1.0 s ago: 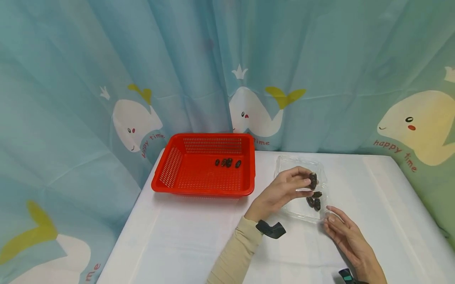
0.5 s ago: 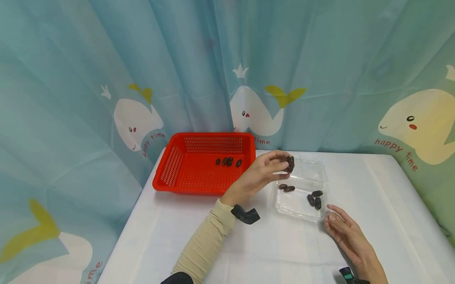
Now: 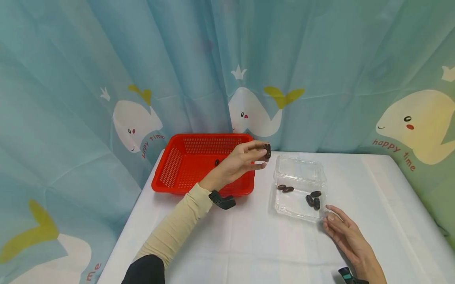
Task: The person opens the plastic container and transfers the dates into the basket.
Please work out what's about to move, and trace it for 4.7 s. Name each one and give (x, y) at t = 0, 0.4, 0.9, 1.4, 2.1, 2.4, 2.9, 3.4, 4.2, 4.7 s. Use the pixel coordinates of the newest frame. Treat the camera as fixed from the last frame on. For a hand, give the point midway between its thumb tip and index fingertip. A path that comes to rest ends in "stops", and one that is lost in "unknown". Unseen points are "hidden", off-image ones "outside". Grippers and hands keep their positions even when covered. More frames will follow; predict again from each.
dark date: (267, 151) (249, 151) (227, 147) (215, 153) (209, 161) stops
left hand: (267, 150) (250, 149) (227, 146) (215, 151) (209, 161) (208, 161) (206, 161) (205, 148) (217, 154) (240, 163)

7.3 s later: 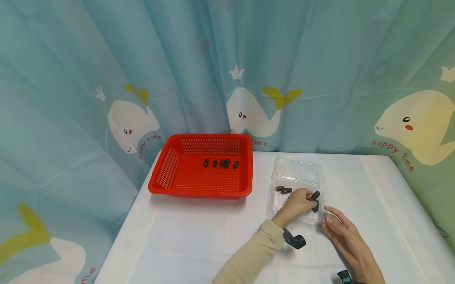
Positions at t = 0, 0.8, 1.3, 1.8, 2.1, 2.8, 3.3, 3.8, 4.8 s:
dark date: hidden hidden hidden (312, 198) (315, 193) (314, 187) (305, 186) (280, 173) (242, 160)
left hand: (314, 200) (314, 201) (315, 201) (318, 201) (322, 196) (321, 185) (311, 182) (286, 168) (245, 156)

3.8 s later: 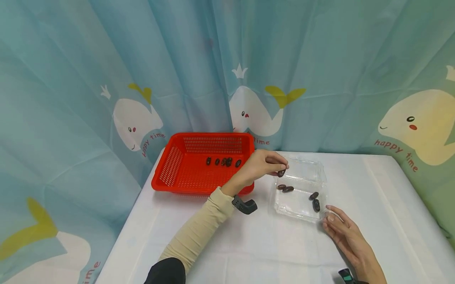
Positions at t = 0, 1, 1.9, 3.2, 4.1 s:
dark date: (282, 172) (244, 159) (234, 168) (233, 173) (232, 172)
left hand: (287, 167) (247, 154) (236, 165) (235, 169) (236, 156)

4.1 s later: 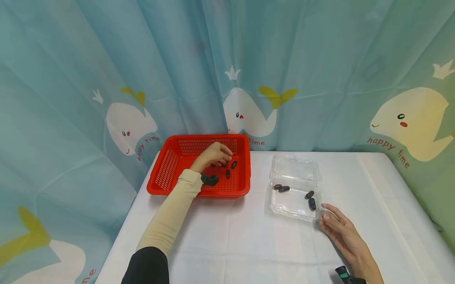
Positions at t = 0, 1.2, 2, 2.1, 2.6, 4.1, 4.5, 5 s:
left hand: (231, 157) (261, 171) (288, 189) (290, 191) (299, 199) (311, 206) (313, 206) (317, 205)

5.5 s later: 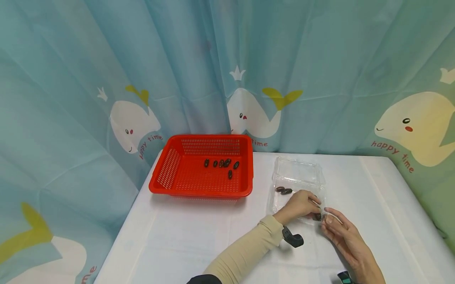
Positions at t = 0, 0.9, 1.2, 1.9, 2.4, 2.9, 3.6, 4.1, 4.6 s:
dark date: (317, 216) (311, 203) (307, 189) (273, 160) (251, 157) (235, 164) (224, 170) (222, 172) (219, 174)
left hand: (321, 210) (316, 199) (309, 188) (275, 157) (253, 154) (236, 158) (225, 167) (222, 169) (221, 170)

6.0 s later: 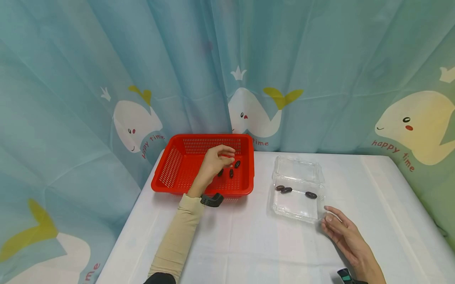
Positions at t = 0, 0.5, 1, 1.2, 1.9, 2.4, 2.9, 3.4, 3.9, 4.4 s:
dark date: (287, 190) (287, 190) (287, 190) (287, 190) (287, 190) (291, 191) (294, 194) (300, 201) (302, 201) (308, 204)
left hand: (235, 156) (257, 176) (275, 187) (283, 189) (294, 190) (295, 193) (297, 196) (300, 202) (303, 204) (308, 205)

